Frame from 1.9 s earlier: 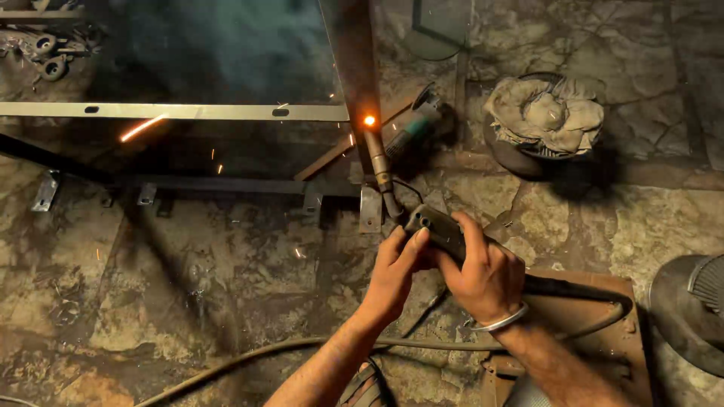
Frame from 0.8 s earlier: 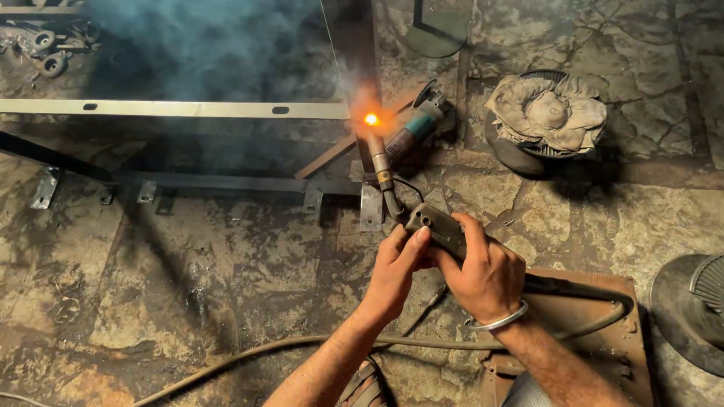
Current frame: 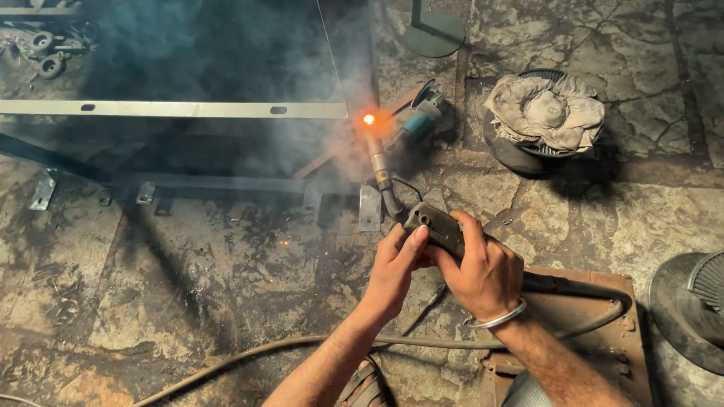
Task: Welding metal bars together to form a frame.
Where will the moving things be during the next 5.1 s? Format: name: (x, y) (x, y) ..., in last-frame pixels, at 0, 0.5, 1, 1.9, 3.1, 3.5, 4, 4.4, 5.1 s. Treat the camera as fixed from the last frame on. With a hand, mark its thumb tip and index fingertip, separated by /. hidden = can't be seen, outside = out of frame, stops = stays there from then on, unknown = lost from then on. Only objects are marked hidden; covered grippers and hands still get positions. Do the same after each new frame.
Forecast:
left hand: (420, 231)/(430, 232) (421, 230)/(430, 216) (419, 231)/(430, 232) (420, 230)/(434, 228) (422, 232)/(433, 226) (422, 233)/(431, 237) (422, 232)/(432, 222) (421, 232)/(432, 234) (421, 234)/(434, 232)

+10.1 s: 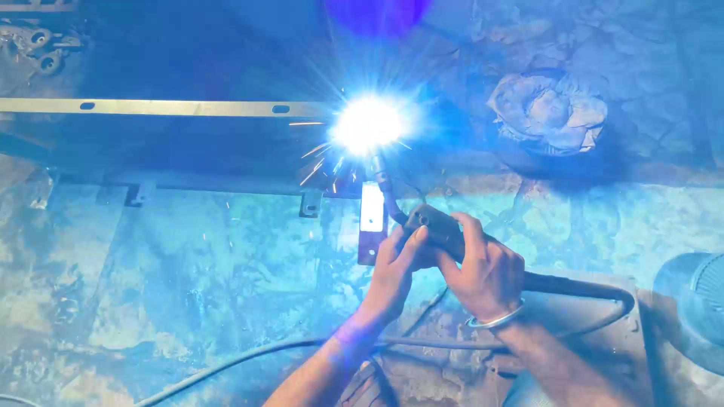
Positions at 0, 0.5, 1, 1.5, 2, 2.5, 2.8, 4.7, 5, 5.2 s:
MIG welding torch with black handle and hose: (437, 226) (436, 227) (433, 228) (432, 228) (436, 227) (432, 234) (414, 253) (358, 178) (360, 178) (363, 180)
left hand: (421, 233)/(431, 227) (419, 235)/(429, 235) (418, 235)/(428, 223) (416, 235)/(428, 231) (419, 234)/(429, 230) (417, 238)/(427, 239) (418, 246)/(430, 245) (358, 159)/(370, 170) stops
right hand: (436, 251)/(457, 214) (430, 250)/(454, 214) (431, 252)/(454, 215) (430, 248)/(452, 211) (432, 251)/(455, 215) (430, 256)/(449, 213) (432, 282)/(437, 234) unknown

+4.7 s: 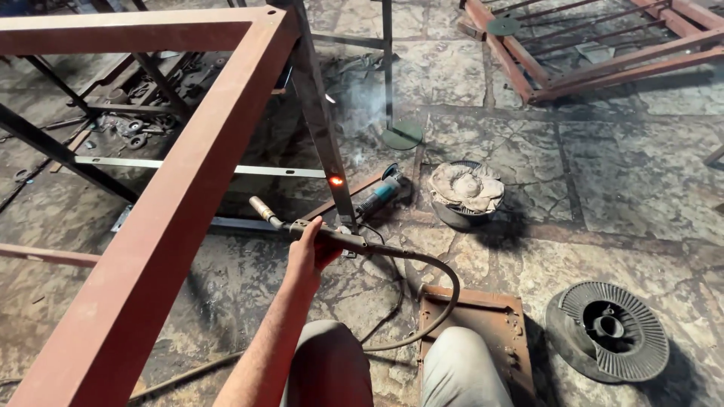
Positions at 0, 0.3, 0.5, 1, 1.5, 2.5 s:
MIG welding torch with black handle and hose: (317, 235) (319, 235) (320, 237) (344, 244) (474, 237) (308, 184)
left hand: (318, 220)/(328, 230) (315, 221)/(325, 232) (317, 222)/(328, 234) (341, 224)/(351, 234) (489, 229)/(485, 239) (386, 338)/(335, 298)

